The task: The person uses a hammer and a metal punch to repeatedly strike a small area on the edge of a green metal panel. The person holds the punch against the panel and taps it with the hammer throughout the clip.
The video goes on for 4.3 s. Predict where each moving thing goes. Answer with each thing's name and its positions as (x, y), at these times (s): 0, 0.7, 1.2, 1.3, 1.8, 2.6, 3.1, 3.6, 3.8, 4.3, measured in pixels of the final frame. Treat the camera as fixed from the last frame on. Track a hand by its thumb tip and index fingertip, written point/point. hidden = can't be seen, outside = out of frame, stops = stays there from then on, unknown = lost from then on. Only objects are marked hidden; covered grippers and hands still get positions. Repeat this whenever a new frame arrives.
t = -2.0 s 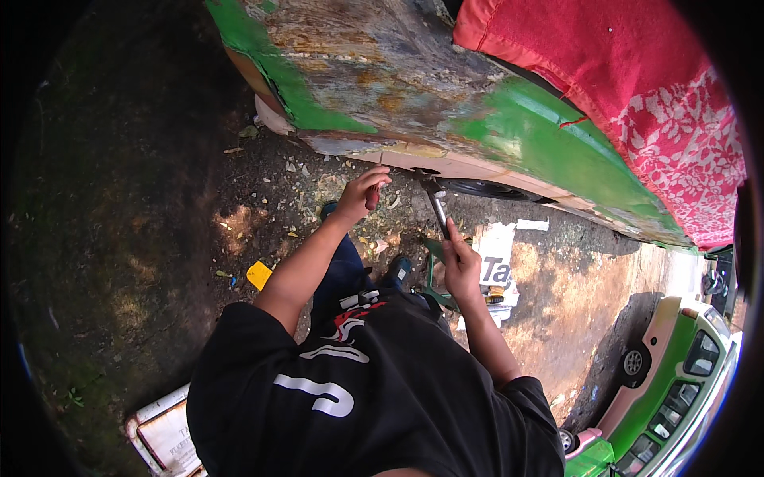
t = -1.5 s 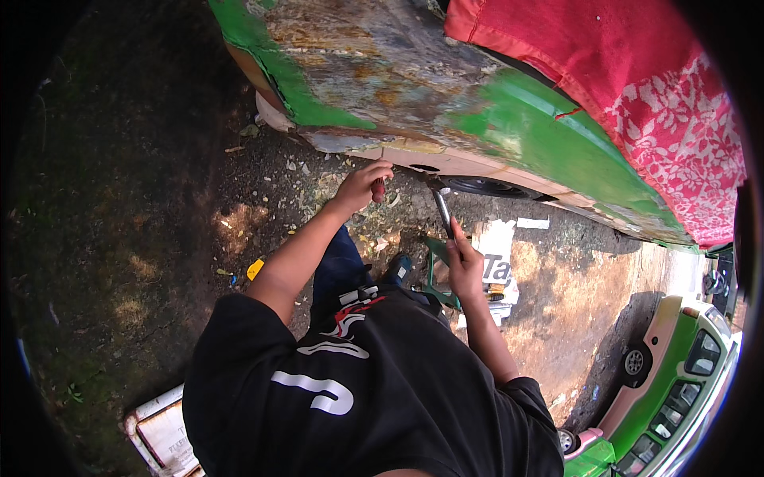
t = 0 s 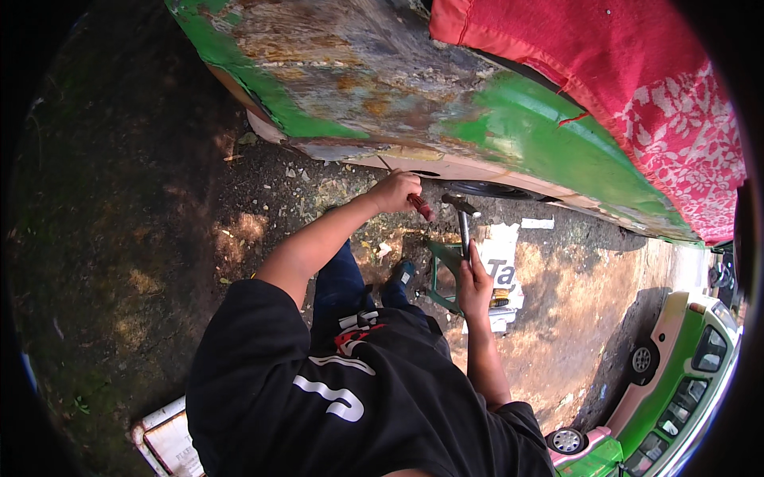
metal hammer: (463, 229) (463, 239) (465, 246) (465, 245) (441, 271) (450, 266) (446, 268) (442, 264) (451, 271) (455, 268)
left hand: (413, 205)/(410, 199) (404, 212)/(400, 208) (403, 207)/(400, 204) (405, 205)/(402, 203) (405, 210)/(402, 207) (401, 191)/(398, 188) (405, 207)/(403, 203) (408, 207)/(405, 203) (411, 205)/(409, 201) (415, 197)/(414, 195)
right hand: (464, 265)/(471, 242) (463, 271)/(472, 250) (460, 279)/(469, 259) (458, 278)/(467, 260) (421, 297)/(439, 282) (425, 283)/(442, 274) (425, 286)/(443, 275) (421, 287)/(436, 274) (424, 287)/(441, 277) (429, 285)/(446, 274)

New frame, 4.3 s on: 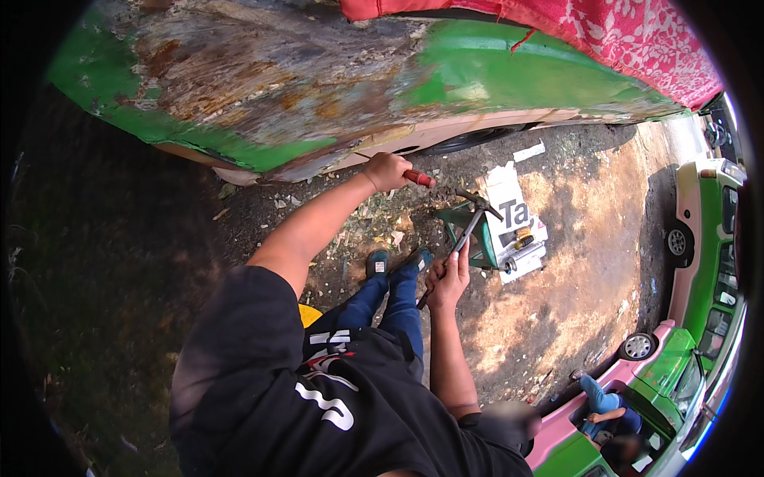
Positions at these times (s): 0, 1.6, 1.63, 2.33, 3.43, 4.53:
metal hammer: (470, 227) (456, 223) (457, 223) (453, 221) (445, 225) (463, 222)
red-handled metal punch: (407, 174) (402, 174) (401, 174) (400, 175) (389, 191) (376, 201)
left hand: (404, 176)/(402, 175) (406, 178)/(401, 176) (405, 178)/(401, 175) (398, 177)/(400, 174) (389, 193)/(388, 188) (387, 199)/(371, 200)

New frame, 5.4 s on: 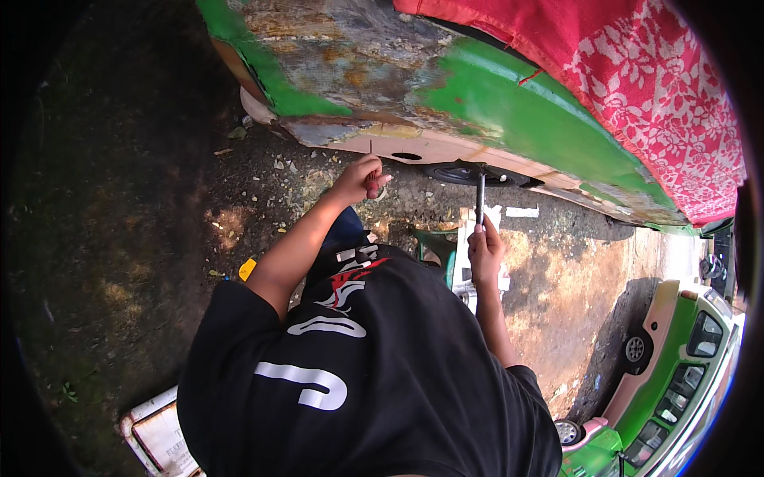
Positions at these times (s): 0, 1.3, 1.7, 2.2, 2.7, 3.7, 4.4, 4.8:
metal hammer: (480, 198) (463, 198) (436, 203) (438, 198) (439, 201) (393, 220) (397, 234) (386, 218)
red-handled metal punch: (372, 181) (382, 173) (386, 164) (378, 170) (379, 171) (370, 174) stops
left hand: (388, 178)/(374, 176) (396, 168)/(385, 168) (398, 158)/(385, 161) (392, 162)/(379, 163) (394, 164)/(382, 164) (386, 166)/(376, 168) stops
right hand: (477, 227)/(477, 214) (462, 225)/(462, 213) (439, 224)/(443, 204) (443, 224)/(448, 208) (444, 226)/(448, 211) (415, 240)/(411, 223) (415, 243)/(412, 226) (408, 239)/(404, 223)

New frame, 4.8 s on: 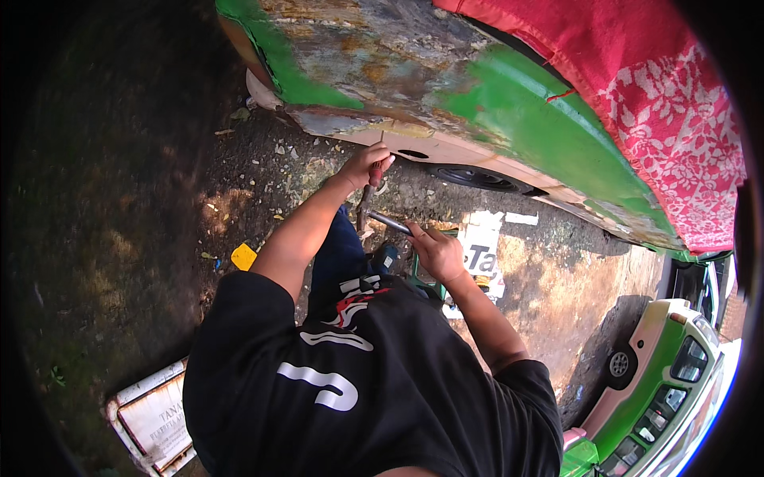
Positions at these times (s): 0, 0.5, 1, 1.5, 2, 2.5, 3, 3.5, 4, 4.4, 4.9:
metal hammer: (389, 222) (392, 220) (409, 200) (442, 196) (440, 201) (440, 211) (446, 209) (444, 211) (433, 191) (426, 178) (427, 152)
red-handled metal punch: (376, 169) (377, 165) (385, 155) (375, 168) (384, 170) (378, 169) (366, 166) (364, 161) (376, 145) (382, 124) (387, 121)
left hand: (392, 160)/(381, 163) (394, 156)/(382, 158) (397, 147)/(390, 149) (392, 158)/(379, 160) (399, 163)/(387, 164) (393, 161)/(382, 161) (383, 154)/(373, 156) (382, 150)/(373, 154) (391, 138)/(379, 142) (400, 121)/(383, 130) (398, 124)/(391, 127)
right hand: (410, 245)/(407, 229) (410, 248)/(408, 227) (422, 227)/(425, 207) (442, 223)/(449, 205) (442, 229)/(449, 213) (439, 236)/(442, 234) (444, 232)/(448, 232) (444, 235)/(448, 234) (438, 222)/(443, 202) (425, 202)/(429, 176) (433, 186)/(440, 161)

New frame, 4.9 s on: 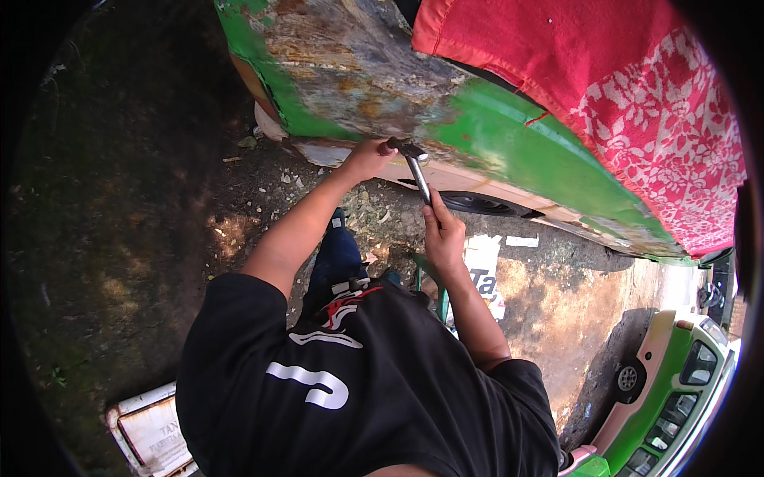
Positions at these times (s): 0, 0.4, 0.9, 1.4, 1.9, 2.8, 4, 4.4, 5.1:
metal hammer: (419, 178) (457, 187) (447, 203) (438, 200) (435, 206) (434, 218) (406, 230) (407, 208) (449, 212)
red-handled metal punch: (383, 149) (362, 185) (366, 188) (352, 180) (366, 195) (367, 198) (373, 182) (377, 178) (366, 199)
left hand: (394, 152)/(387, 155) (381, 177)/(370, 178) (383, 177)/(374, 180) (372, 167)/(366, 174) (381, 183)/(372, 184) (382, 184)/(373, 186) (387, 169)/(377, 176) (390, 164)/(379, 173) (382, 183)/(374, 188)
right hand: (425, 209)/(431, 185) (449, 220)/(455, 203) (447, 233)/(453, 217) (442, 231)/(446, 215) (439, 233)/(443, 217) (441, 247)/(444, 230) (418, 249)/(417, 226) (422, 239)/(423, 215) (448, 244)/(454, 223)

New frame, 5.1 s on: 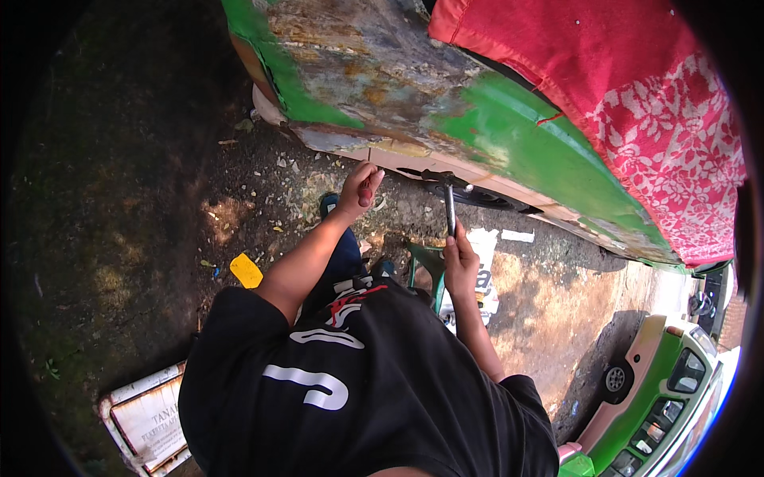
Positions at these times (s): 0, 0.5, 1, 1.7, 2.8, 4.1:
metal hammer: (450, 206) (443, 206) (401, 197) (459, 193) (438, 208) (439, 212)
red-handled metal punch: (365, 188) (362, 180) (370, 158) (337, 152) (354, 180) (351, 183)
left hand: (383, 173)/(375, 178) (381, 165)/(373, 170) (386, 147)/(376, 156) (358, 138)/(354, 153) (373, 167)/(364, 171) (371, 169)/(361, 176)
right hand: (448, 239)/(455, 218) (443, 239)/(449, 218) (415, 230)/(415, 203) (452, 228)/(461, 205) (439, 239)/(446, 216) (440, 242)/(447, 221)

